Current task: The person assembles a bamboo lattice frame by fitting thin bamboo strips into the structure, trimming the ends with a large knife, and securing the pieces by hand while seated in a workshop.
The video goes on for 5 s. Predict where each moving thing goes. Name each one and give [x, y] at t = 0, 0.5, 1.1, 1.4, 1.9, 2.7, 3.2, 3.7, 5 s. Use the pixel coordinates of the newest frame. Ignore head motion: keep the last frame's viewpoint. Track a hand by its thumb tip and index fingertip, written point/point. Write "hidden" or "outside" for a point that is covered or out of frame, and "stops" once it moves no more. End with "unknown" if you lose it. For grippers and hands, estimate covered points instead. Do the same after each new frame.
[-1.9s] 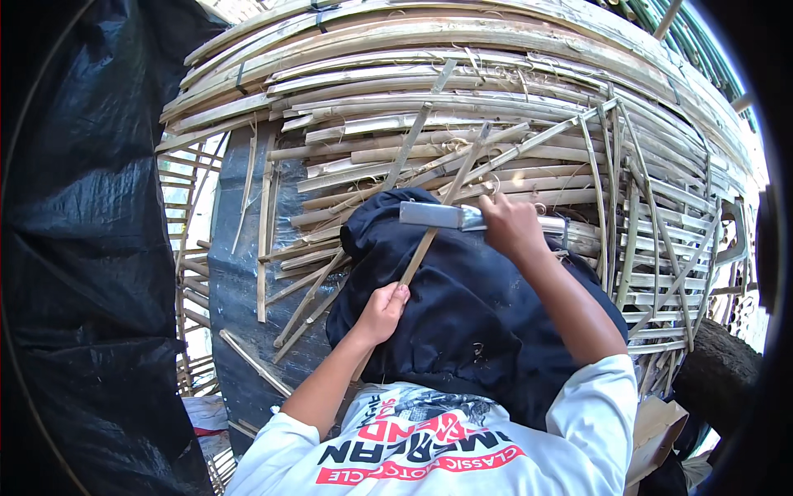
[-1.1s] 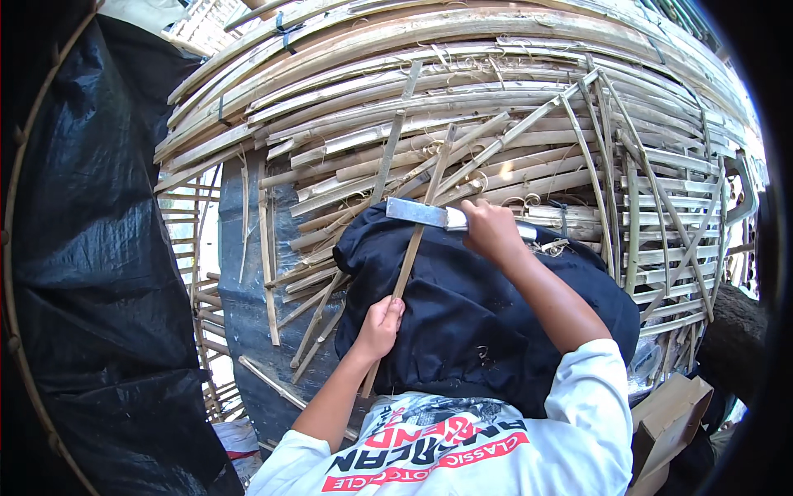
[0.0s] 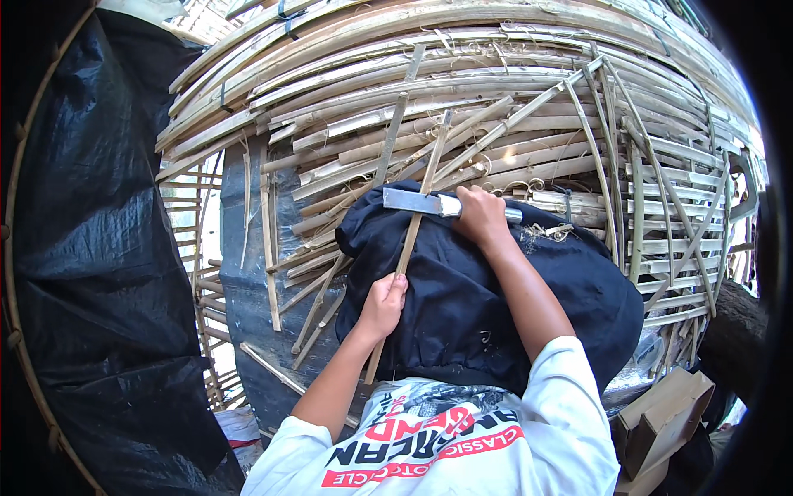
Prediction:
large metal knife: [446, 206] [441, 228] [464, 192] [456, 199] [460, 190] [466, 201] [452, 217] [503, 162] [571, 245]
thin bamboo strip: [409, 244] [410, 246] [414, 248] [413, 247] [416, 241] [421, 241] [417, 242] [422, 240] [452, 277]
right hand: [464, 204]/[465, 200] [463, 227]/[461, 218] [483, 204]/[481, 189] [477, 209]/[475, 199] [483, 194]/[483, 183] [485, 212]/[483, 197] [473, 218]/[470, 205] [514, 183]/[513, 172] [544, 237]/[550, 243]

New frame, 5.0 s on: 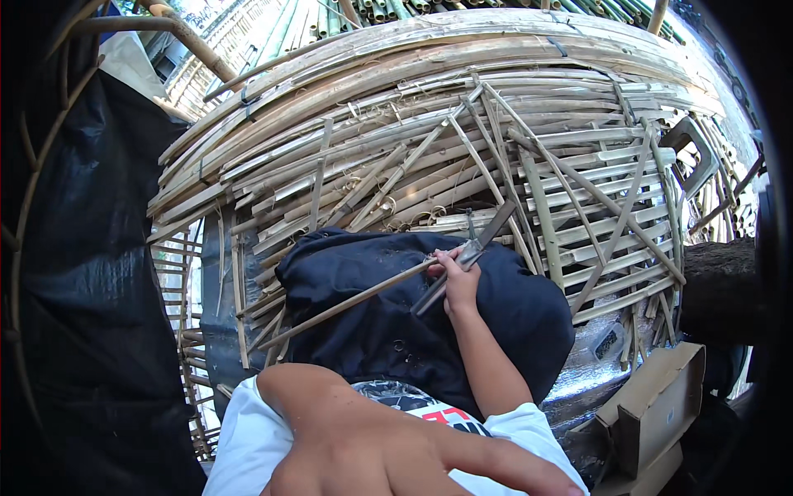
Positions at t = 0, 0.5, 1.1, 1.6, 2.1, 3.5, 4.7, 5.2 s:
large metal knife: [468, 255] [493, 258] [577, 295] [579, 352] [578, 353] [577, 251] [511, 205] [518, 171]
thin bamboo strip: [362, 296] [372, 273] [434, 265] [521, 253] [538, 248] [475, 306] [451, 245] [456, 212]
bamboo lattice frame: [467, 143] [467, 143] [467, 143] [473, 150] [480, 150] [479, 118] [451, 102] [446, 67]
left hand: outside [467, 320]/[479, 273] [423, 276]/[414, 260] [389, 199]/[383, 191] [397, 216]/[387, 202] [380, 169]/[381, 160] [299, 176]/[299, 165] [307, 162]/[306, 150]
right hand: [439, 253]/[447, 258] [464, 254]/[469, 254] [547, 292]/[556, 289] [584, 329]/[588, 326] [591, 328]/[594, 324] [551, 239]/[562, 239] [487, 189]/[494, 194] [488, 153]/[497, 150]

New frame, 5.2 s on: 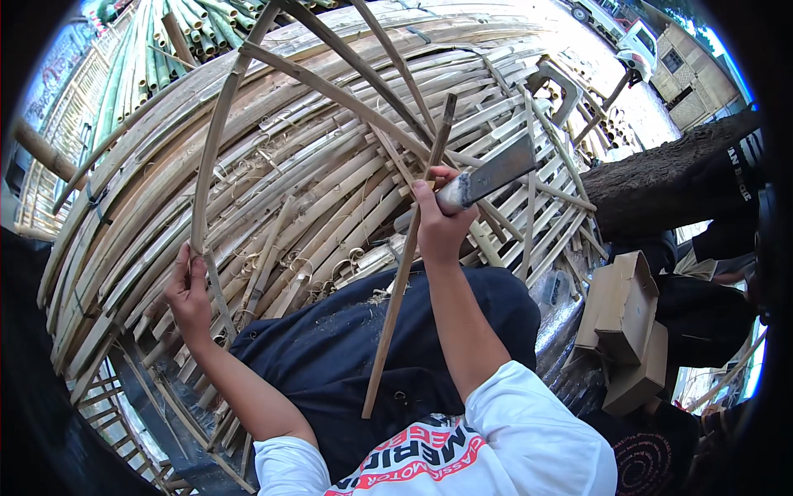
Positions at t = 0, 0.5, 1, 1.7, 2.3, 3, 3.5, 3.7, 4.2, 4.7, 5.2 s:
large metal knife: [460, 191] [577, 82] [415, 129] [456, 96] [535, 84] [616, 118] [415, 152] [413, 161] [440, 178] [471, 202] [490, 156]
thin bamboo strip: [406, 258] [526, 144] [417, 170] [463, 158] [527, 149] [615, 171] [464, 158] [467, 163] [479, 182] [463, 192] [496, 188]
bamboo lattice frame: [316, 84] [425, 17] [350, 84] [350, 64] [356, 88] [409, 114] [409, 113] [404, 114] [410, 113] [420, 112] [420, 107]
left hand: [194, 261]/[185, 245] [318, 185]/[304, 169] [280, 212]/[270, 202] [286, 215]/[280, 205] [312, 220]/[306, 213] [352, 224]/[348, 215] [359, 234]/[354, 228] [346, 227]/[342, 220] [352, 226]/[346, 217] [356, 237]/[350, 230] [342, 232]/[337, 221]
right hand: [419, 180]/[429, 174] [545, 79]/[553, 81] [400, 154]/[392, 144] [448, 111]/[448, 110] [522, 89]/[524, 92] [603, 127]/[604, 121] [426, 163]/[413, 144] [430, 165]/[415, 146] [444, 183]/[437, 169] [476, 207]/[471, 189] [493, 164]/[492, 153]

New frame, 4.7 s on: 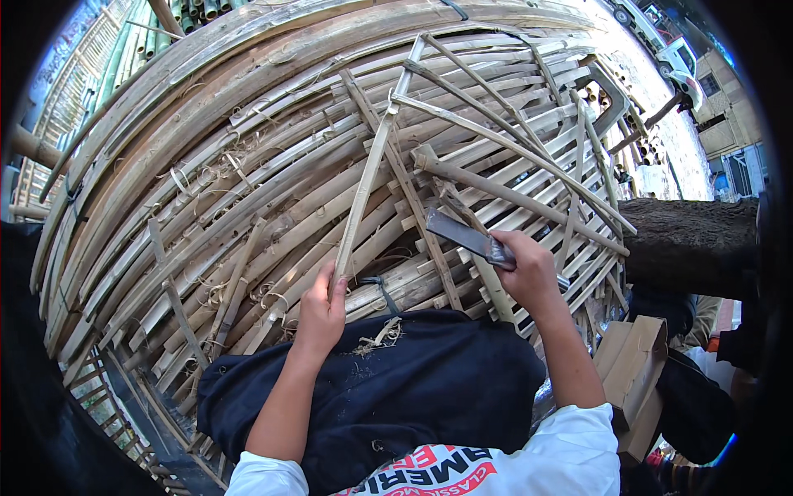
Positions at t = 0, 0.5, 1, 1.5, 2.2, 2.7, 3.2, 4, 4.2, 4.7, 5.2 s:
large metal knife: [493, 250] [527, 186] [514, 145] [640, 127] [591, 259] [488, 223] [487, 199] [481, 199] [486, 198] [541, 373] hidden
thin bamboo strip: [486, 236] [527, 231] [559, 227] [656, 208] [611, 276] [569, 259] [513, 237] [522, 218] stops
bamboo lattice frame: [444, 114] [445, 107] [381, 48] [438, 40] [479, 148] [482, 151] stops
left hand: [340, 278]/[334, 263] [322, 270]/[318, 252] [282, 247]/[276, 228] [328, 265]/[327, 244] [378, 302]/[376, 287] [389, 302]/[385, 294] [414, 273]/[417, 258] [443, 236]/[455, 202] [447, 238]/[457, 199] [442, 230]/[455, 189] [426, 221]/[448, 183]
right hand: [498, 257]/[496, 234] [528, 198]/[530, 181] [515, 157]/[519, 148] [639, 138]/[643, 104] [599, 281]/[597, 276] [489, 241]/[489, 214] [485, 213]/[478, 197] [487, 205]/[477, 187] [491, 209]/[480, 186] [526, 384]/[543, 371] [563, 351]/[567, 343]

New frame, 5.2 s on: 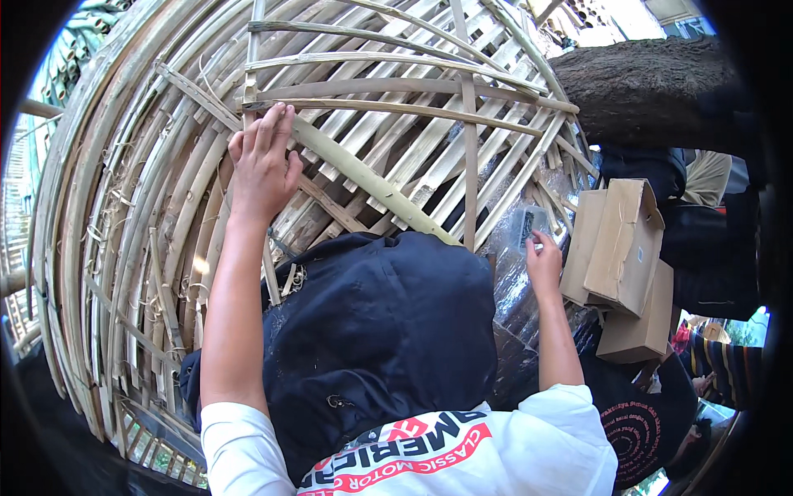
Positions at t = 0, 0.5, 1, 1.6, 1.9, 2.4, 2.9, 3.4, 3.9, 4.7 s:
thin bamboo strip: [403, 108] [396, 111] [394, 110] [388, 110] [382, 108] [374, 108] [373, 107] [379, 108] [373, 108] [383, 119]
bamboo lattice frame: [325, 57] [319, 61] [317, 57] [317, 55] [310, 55] [307, 56] [294, 53] [299, 53] [301, 53] [311, 62]
left hand: [289, 154]/[291, 107] [306, 152]/[302, 111] [315, 148]/[309, 105] [314, 152]/[307, 112] [314, 153]/[307, 113] [312, 152]/[312, 124] [269, 113]/[258, 98] [274, 109]/[263, 100] [276, 106]/[267, 102] [272, 104]/[266, 111]
right hand: [533, 243]/[536, 233] [545, 224]/[548, 226] [532, 162]/[533, 171] [263, 89]/[271, 89] [274, 94]/[267, 90] [273, 99]/[264, 95] [275, 100]/[269, 83] [273, 97]/[261, 68] [271, 100]/[272, 60] [359, 126]/[350, 109]

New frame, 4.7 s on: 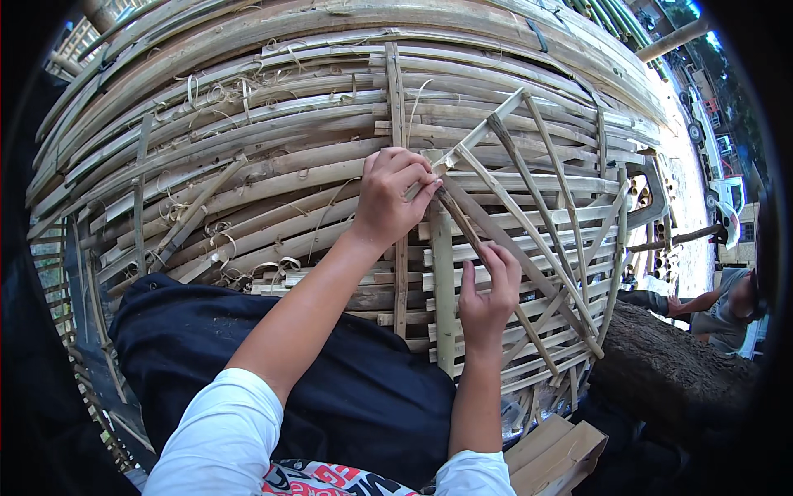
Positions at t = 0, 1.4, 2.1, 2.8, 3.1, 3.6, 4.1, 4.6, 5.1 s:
large metal knife: hidden [482, 246] [469, 261] [488, 263] [461, 248] [456, 250] [458, 256] [462, 248] [466, 254]
right hand: [474, 262]/[483, 247] [457, 310]/[486, 286] [440, 326]/[468, 303] [448, 314]/[458, 287] [440, 308]/[478, 273] [444, 312]/[467, 282] [444, 315]/[466, 286] [448, 312]/[468, 284] [451, 314]/[471, 289]

